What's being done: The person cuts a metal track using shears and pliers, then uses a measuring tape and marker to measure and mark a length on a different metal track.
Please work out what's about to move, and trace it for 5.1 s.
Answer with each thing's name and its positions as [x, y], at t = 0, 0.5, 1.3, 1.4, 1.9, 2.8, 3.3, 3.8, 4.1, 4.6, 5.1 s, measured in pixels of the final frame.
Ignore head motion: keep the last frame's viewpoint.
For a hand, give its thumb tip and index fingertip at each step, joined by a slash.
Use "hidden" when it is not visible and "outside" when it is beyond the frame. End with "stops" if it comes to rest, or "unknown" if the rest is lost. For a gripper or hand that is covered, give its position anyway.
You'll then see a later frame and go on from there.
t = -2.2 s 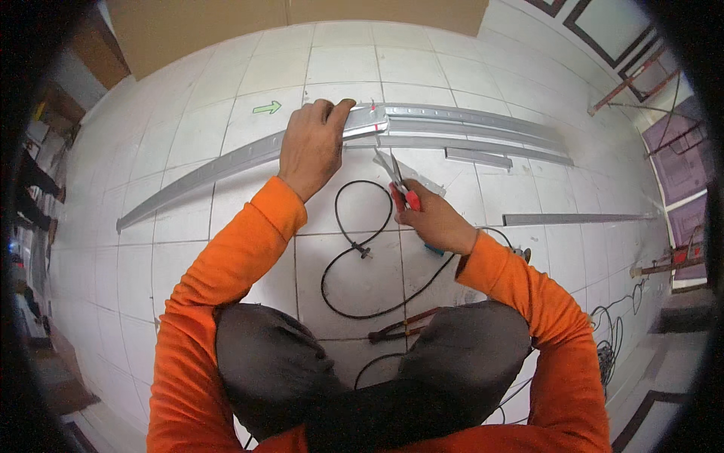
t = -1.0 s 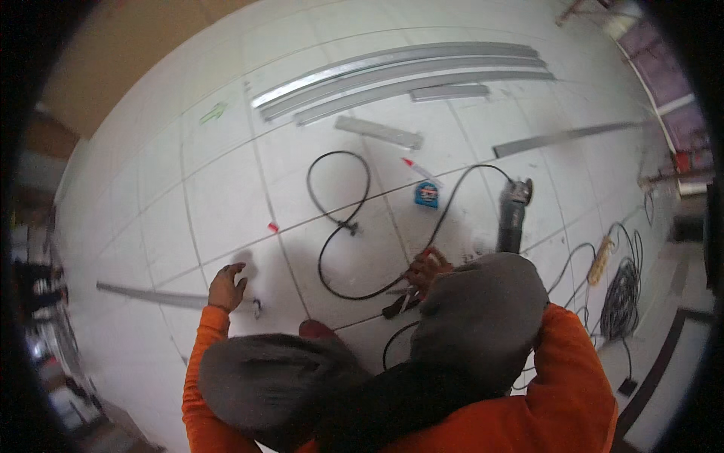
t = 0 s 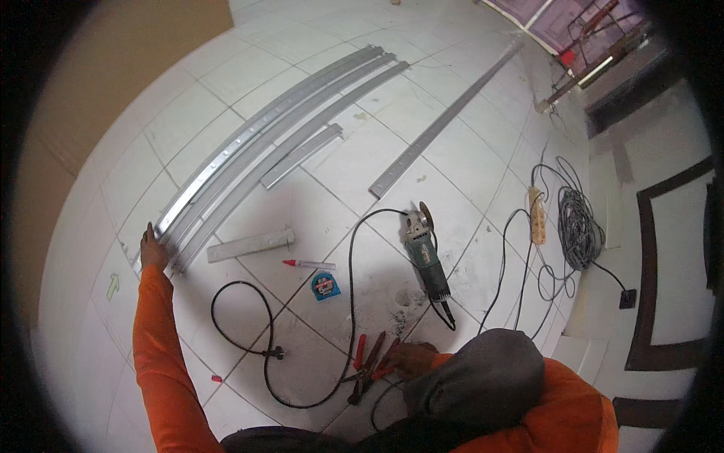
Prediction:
long dimpled silver metal track with tabbed ends: [256, 122] [258, 135] [228, 193] [219, 203] [219, 244] [184, 287] [201, 316] [201, 317] [161, 390] [166, 288] [171, 290]
left hand: [161, 243]/[149, 220] [162, 247]/[156, 239] [178, 280]/[170, 268] [173, 294]/[165, 283] [155, 394]/[136, 380] [151, 420]/[138, 413] [144, 429]/[135, 426] [142, 420]/[134, 420] [147, 434]/[128, 427] [148, 402]/[130, 395] [155, 406]/[139, 399]
right hand: [396, 372]/[382, 360] [395, 370]/[382, 359] [327, 176]/[301, 137] [291, 166]/[252, 135] [230, 206]/[215, 198] [161, 358]/[146, 356] [163, 360]/[153, 356] [165, 372]/[155, 368] [225, 291]/[203, 275] [293, 193]/[264, 175] [291, 180]/[261, 163]

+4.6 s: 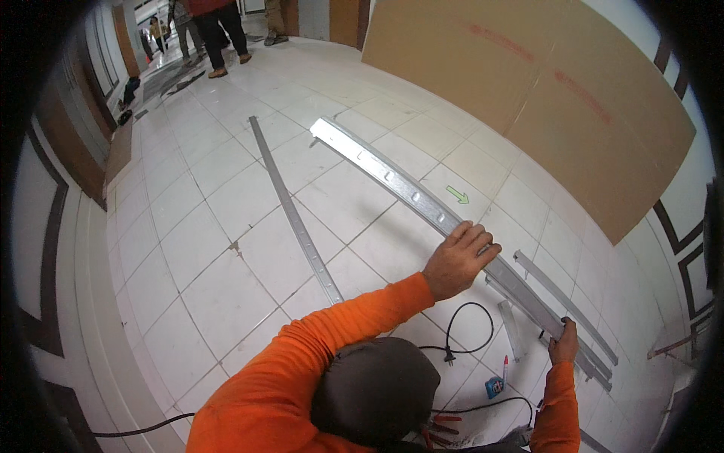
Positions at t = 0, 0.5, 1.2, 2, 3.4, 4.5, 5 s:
long dimpled silver metal track with tabbed ends: [481, 254] [476, 257] [526, 185] [566, 156] [498, 175] [524, 139] [526, 134]
left hand: [481, 258]/[496, 247] [478, 263]/[492, 253] [463, 172]/[484, 158] [475, 144]/[484, 126] [425, 144]/[437, 133] [431, 126]/[446, 116] [439, 115]/[454, 97]
right hand: [552, 339]/[564, 319] [559, 335]/[570, 316] [546, 210]/[559, 183] [630, 190]/[619, 185] [656, 248]/[636, 226] [684, 228]/[674, 195] [682, 239]/[672, 208]

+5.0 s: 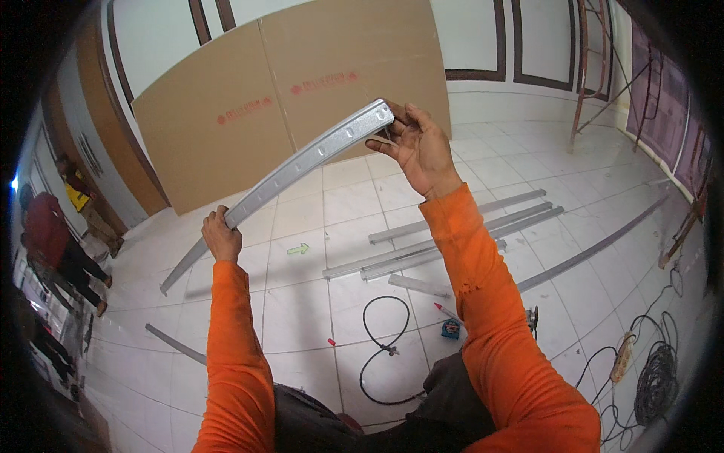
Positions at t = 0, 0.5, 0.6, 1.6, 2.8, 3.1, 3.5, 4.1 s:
long dimpled silver metal track with tabbed ends: [252, 200] [246, 201] [247, 202] [209, 195] [331, 297] [324, 309] [311, 330] [331, 364]
left hand: [227, 228]/[224, 210] [221, 229]/[217, 216] [222, 231]/[218, 219] [151, 200]/[154, 198] [300, 318]/[299, 305] [274, 308]/[282, 312] [266, 319]/[271, 329] [225, 348]/[234, 348]
right hand: [410, 105]/[380, 102] [357, 136]/[355, 99] [348, 144]/[346, 99] [399, 197]/[392, 168] [513, 260]/[507, 245] [505, 292]/[499, 285] [485, 333]/[479, 317] [497, 354]/[496, 342]

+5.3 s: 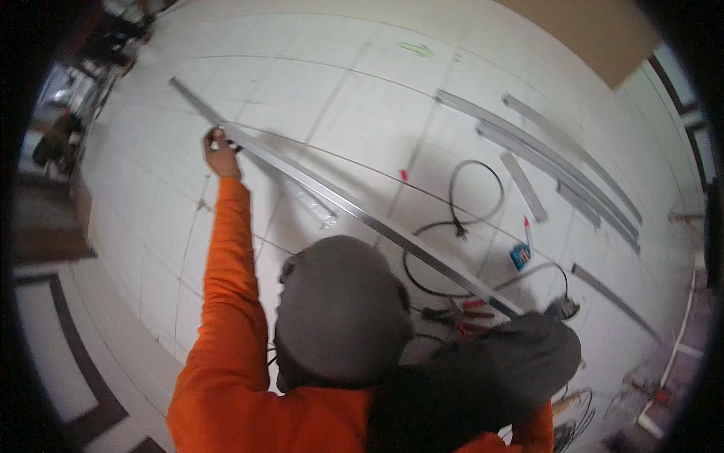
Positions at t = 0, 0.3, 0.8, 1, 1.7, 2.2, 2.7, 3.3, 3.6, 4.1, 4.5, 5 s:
long dimpled silver metal track with tabbed ends: [371, 222] [390, 197] [417, 213] [420, 209] [418, 218] [424, 221] [443, 208] [444, 219] [420, 237] [385, 230] stops
blue measuring tape: [520, 256] [520, 256] [520, 256] [520, 256] [520, 256] [520, 256] [520, 256] [520, 256] [520, 256] [520, 256] [520, 256] [506, 248]
left hand: [221, 127]/[217, 125] [266, 131]/[255, 129] [337, 173]/[331, 169] [326, 161]/[326, 165] [294, 145]/[300, 148] [282, 130]/[288, 137] [267, 125]/[278, 125] [253, 128]/[274, 122] [286, 146]/[295, 152] [308, 160]/[315, 166] [311, 157]/[311, 176] [329, 166]/[328, 189]
right hand: [513, 322]/[520, 310] [508, 307]/[509, 299] [489, 275]/[494, 248] [493, 292]/[499, 274] [523, 301]/[523, 291] [549, 300]/[539, 298] [573, 289]/[560, 285] [574, 302]/[563, 290] [541, 310]/[531, 316] [533, 307]/[536, 307] [462, 326]/[465, 315] [510, 262]/[513, 239]

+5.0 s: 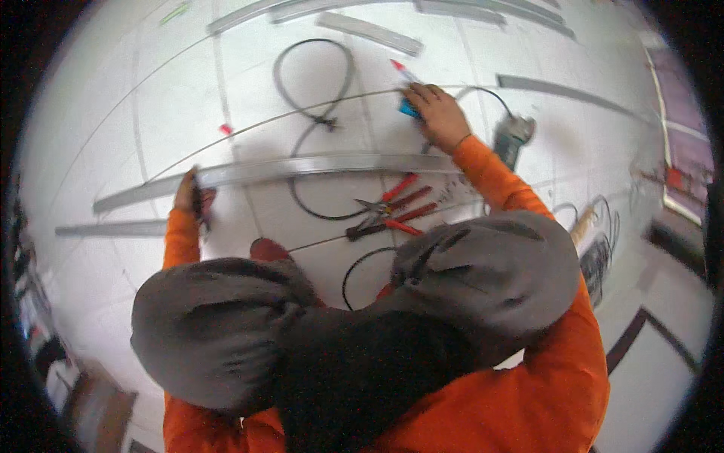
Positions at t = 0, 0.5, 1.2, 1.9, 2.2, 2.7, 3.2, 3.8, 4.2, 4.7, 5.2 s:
long dimpled silver metal track with tabbed ends: [285, 166] [274, 170] [226, 175] [226, 175] [247, 170] [321, 161] [313, 142] [304, 134] [304, 134] [303, 138] [280, 149]
blue measuring tape: [411, 108] [393, 110] [303, 147] [482, 124] [495, 190] [544, 186] [550, 206] [538, 203] [534, 204] [523, 184] [422, 184]
left hand: [192, 158]/[207, 176] [291, 152]/[297, 145] [299, 126]/[309, 126] [173, 135]/[182, 135] [165, 162]/[178, 161] [239, 181]/[241, 155] [212, 158]/[218, 144] [215, 145]/[216, 139] [218, 149]/[220, 139] [214, 162]/[217, 146] [245, 167]/[255, 159]
right hand: [426, 120]/[412, 94] [378, 107]/[384, 100] [313, 165]/[273, 124] [477, 132]/[465, 119] [489, 194]/[487, 195] [546, 172]/[539, 171] [559, 186]/[549, 183] [545, 185]/[536, 185] [540, 184]/[532, 185] [524, 171]/[517, 170] [422, 185]/[428, 186]

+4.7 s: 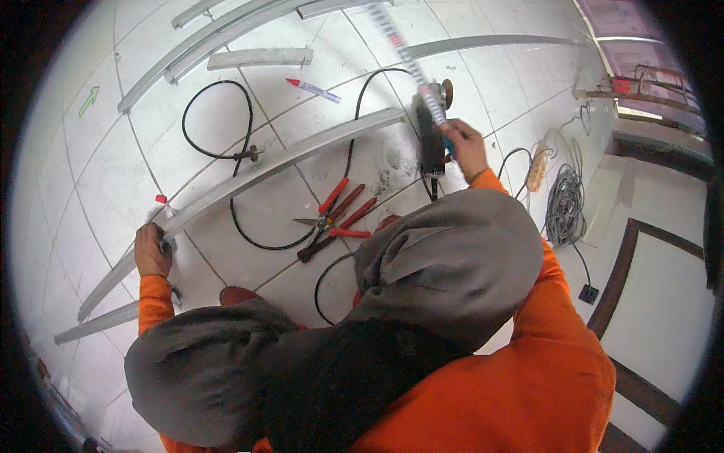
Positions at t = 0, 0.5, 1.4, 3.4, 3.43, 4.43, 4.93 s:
long dimpled silver metal track with tabbed ends: [235, 185] [220, 203] [220, 203] [200, 202] [200, 202] [202, 199] [210, 192]
blue measuring tape: [448, 140] [346, 186] [392, 144] [371, 141] [371, 140] [375, 131] [374, 119]
left hand: [161, 244]/[157, 229] [183, 240]/[191, 227] [122, 289]/[128, 287] [183, 230]/[179, 215] [182, 227]/[177, 214] [188, 220]/[181, 204] [191, 222]/[180, 200]
right hand: [443, 127]/[438, 129] [345, 187]/[354, 184] [412, 134]/[408, 128] [379, 137]/[378, 134] [379, 136]/[377, 133] [380, 128]/[380, 123] [377, 117]/[377, 112]

